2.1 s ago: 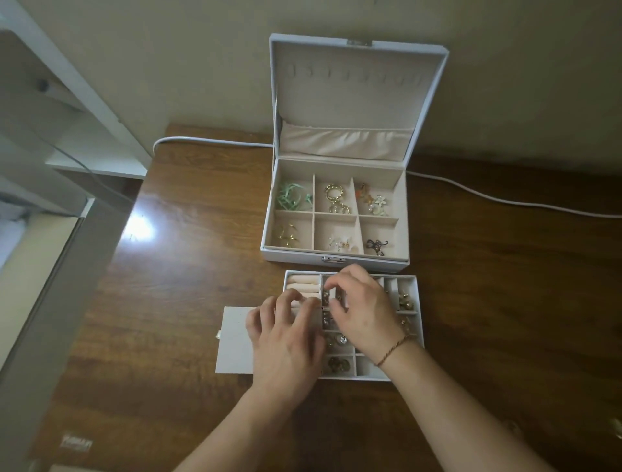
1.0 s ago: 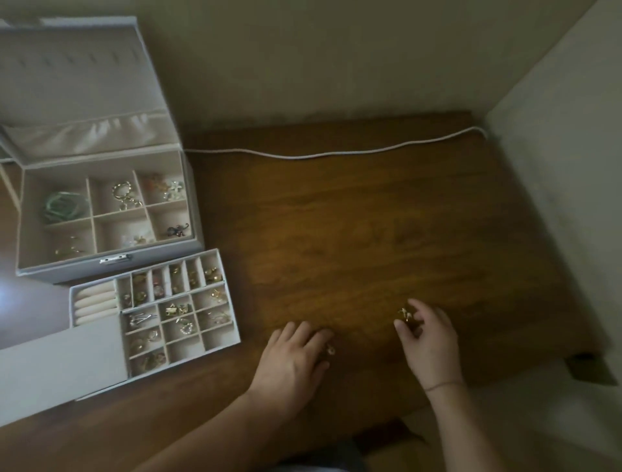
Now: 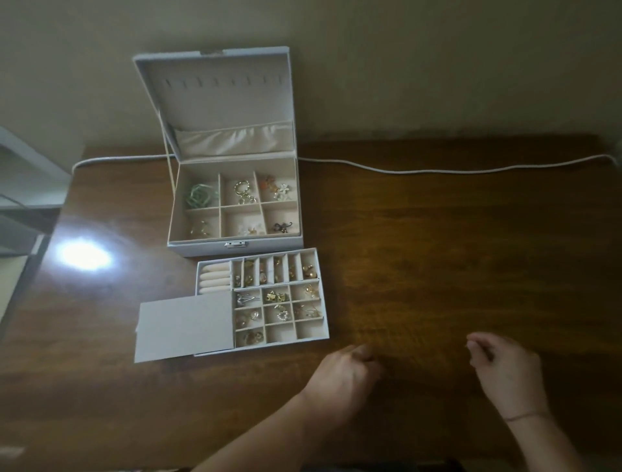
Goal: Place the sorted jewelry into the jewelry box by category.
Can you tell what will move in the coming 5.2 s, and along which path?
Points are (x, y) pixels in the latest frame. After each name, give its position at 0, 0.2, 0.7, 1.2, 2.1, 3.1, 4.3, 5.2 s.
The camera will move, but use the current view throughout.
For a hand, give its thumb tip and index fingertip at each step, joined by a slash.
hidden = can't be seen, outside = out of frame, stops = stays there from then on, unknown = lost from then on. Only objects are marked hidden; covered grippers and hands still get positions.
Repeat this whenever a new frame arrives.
left hand: (373, 375)/(381, 374) (360, 391)/(365, 388) (300, 386)/(309, 385) (283, 330)/(285, 325) (165, 321)/(155, 302) (258, 324)/(262, 306) (160, 309)/(142, 298) (295, 349)/(280, 300)
right hand: (466, 347)/(464, 337) (380, 331)/(372, 324) (316, 324)/(310, 319) (328, 335)/(322, 327) (319, 348)/(319, 334) (310, 330)/(313, 331) (340, 305)/(338, 292) (310, 307)/(319, 282)

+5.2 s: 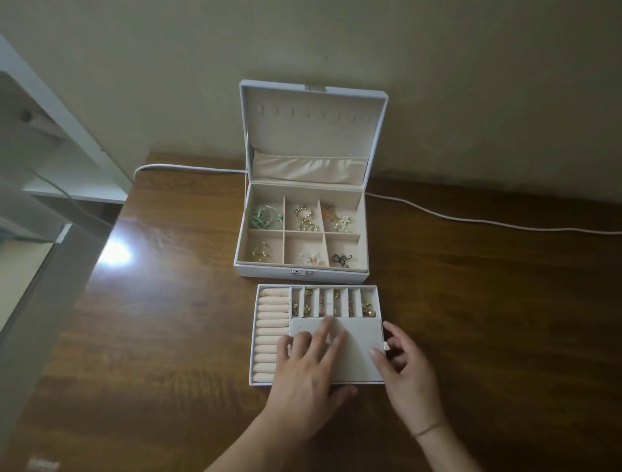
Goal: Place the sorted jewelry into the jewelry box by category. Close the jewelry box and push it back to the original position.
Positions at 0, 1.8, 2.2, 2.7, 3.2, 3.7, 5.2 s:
white jewelry box: (303, 229) (303, 229) (303, 229) (303, 229) (303, 229) (311, 230) (221, 218)
jewelry tray with cover flap: (317, 334) (317, 270) (305, 220) (303, 222) (298, 219) (298, 219) hidden
left hand: (355, 392)/(339, 336) (292, 326)/(255, 253) (278, 260)/(243, 207) (270, 249)/(254, 224) (246, 133)/(234, 125) (227, 206)/(236, 218) (188, 244)/(131, 214)
right hand: (371, 349)/(380, 323) (346, 326)/(384, 265) (334, 265)/(363, 216) (333, 255)/(351, 223) (397, 98)/(394, 107) (382, 235)/(381, 225) (254, 249)/(264, 202)

